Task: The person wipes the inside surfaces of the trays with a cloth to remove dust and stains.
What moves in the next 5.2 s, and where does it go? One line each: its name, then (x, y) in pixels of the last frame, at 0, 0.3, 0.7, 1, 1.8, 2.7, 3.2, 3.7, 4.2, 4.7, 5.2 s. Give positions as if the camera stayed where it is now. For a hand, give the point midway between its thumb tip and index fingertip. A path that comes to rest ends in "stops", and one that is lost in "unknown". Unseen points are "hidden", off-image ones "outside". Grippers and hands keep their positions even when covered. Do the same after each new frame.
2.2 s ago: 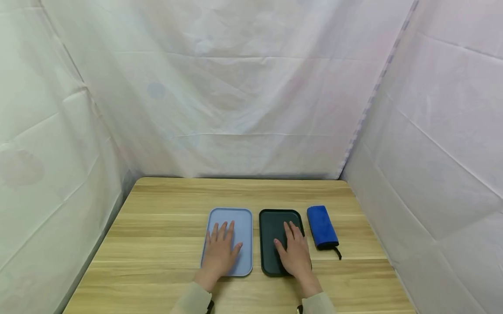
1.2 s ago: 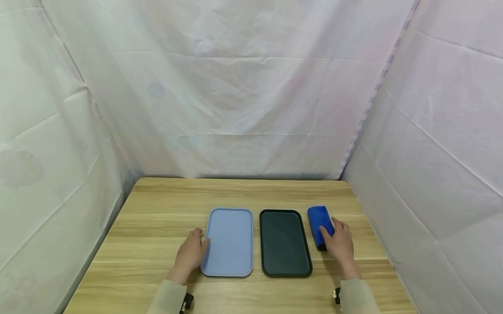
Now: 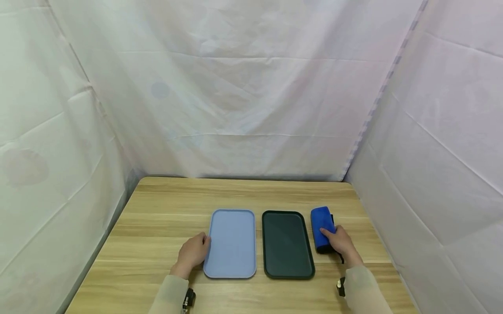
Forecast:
folded blue cloth with black trim: (323, 229) (323, 229) (321, 228) (321, 229) (321, 225) (306, 220) (291, 221) (282, 222) (272, 223) (258, 225) (251, 226)
right hand: (329, 231) (330, 230) (327, 234) (325, 235) (326, 225) (313, 211) (296, 211) (285, 214) (275, 215) (261, 217) (252, 217)

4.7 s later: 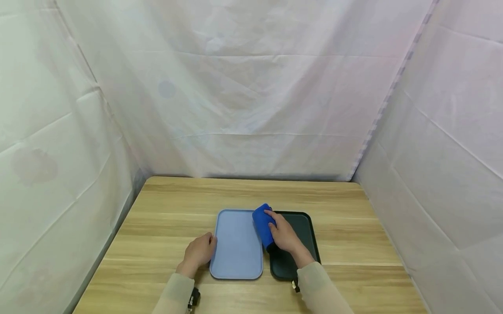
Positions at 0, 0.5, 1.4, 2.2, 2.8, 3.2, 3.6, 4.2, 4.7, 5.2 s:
folded blue cloth with black trim: (264, 226) (256, 227) (248, 227) (235, 228) (231, 229) (228, 232) (228, 236) (228, 242) (226, 245) (232, 243)
left hand: (213, 244) (213, 244) (216, 239) (216, 239) (216, 238) (215, 237) stops
right hand: (267, 218) (258, 218) (248, 219) (233, 223) (229, 226) (226, 229) (226, 233) (225, 239) (224, 242) (231, 241)

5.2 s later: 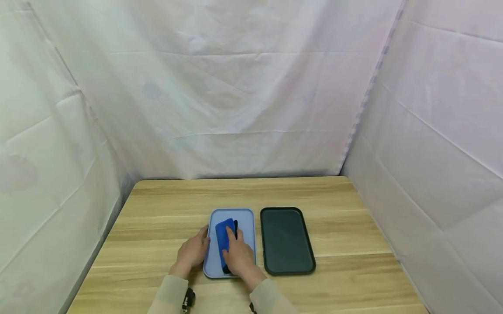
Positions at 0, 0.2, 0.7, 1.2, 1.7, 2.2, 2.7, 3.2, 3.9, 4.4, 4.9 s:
folded blue cloth with black trim: (225, 242) (229, 242) (236, 241) (243, 239) (244, 233) (244, 226) (244, 224) (238, 225) (232, 225) (227, 226) (221, 227)
right hand: (223, 240) (227, 239) (235, 239) (242, 237) (245, 230) (245, 224) (244, 221) (238, 221) (231, 222) (226, 223) (220, 224)

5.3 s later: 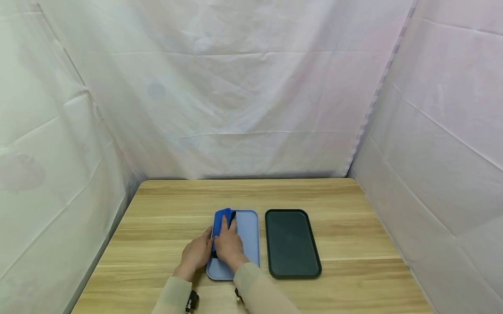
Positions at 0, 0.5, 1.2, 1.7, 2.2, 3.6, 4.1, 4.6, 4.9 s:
folded blue cloth with black trim: (221, 229) (220, 232) (220, 241) (220, 243) (222, 244) (244, 243) (247, 242) (247, 241) (246, 237)
right hand: (219, 227) (218, 230) (217, 240) (217, 243) (220, 243) (244, 242) (247, 244) (247, 242) (246, 237)

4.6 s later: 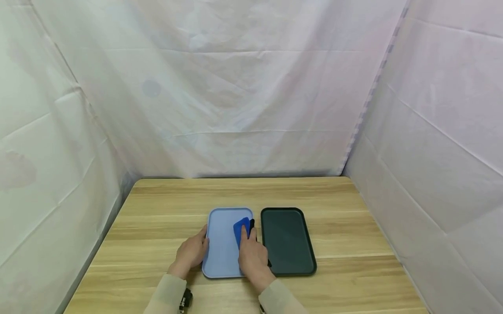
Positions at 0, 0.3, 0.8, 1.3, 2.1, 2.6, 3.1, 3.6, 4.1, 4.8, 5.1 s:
folded blue cloth with black trim: (242, 239) (241, 235) (241, 228) (242, 224) (240, 224) (236, 224) (231, 225) (225, 225) (217, 225) (215, 227) (215, 229)
right hand: (242, 240) (241, 235) (241, 228) (241, 222) (239, 224) (235, 222) (230, 224) (224, 225) (217, 224) (213, 226) (213, 228)

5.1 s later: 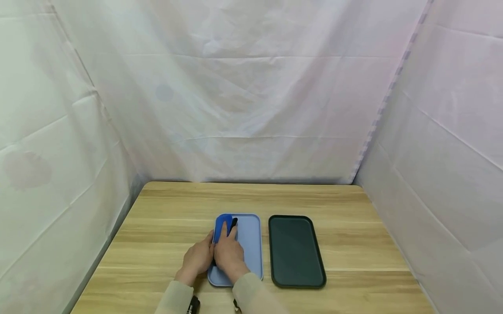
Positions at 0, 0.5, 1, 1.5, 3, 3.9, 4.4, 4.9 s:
folded blue cloth with black trim: (222, 235) (221, 241) (221, 246) (221, 248) (244, 249) (246, 244) (246, 239) (246, 234)
right hand: (219, 233) (219, 238) (219, 244) (219, 249) (242, 250) (246, 243) (246, 237) (245, 232)

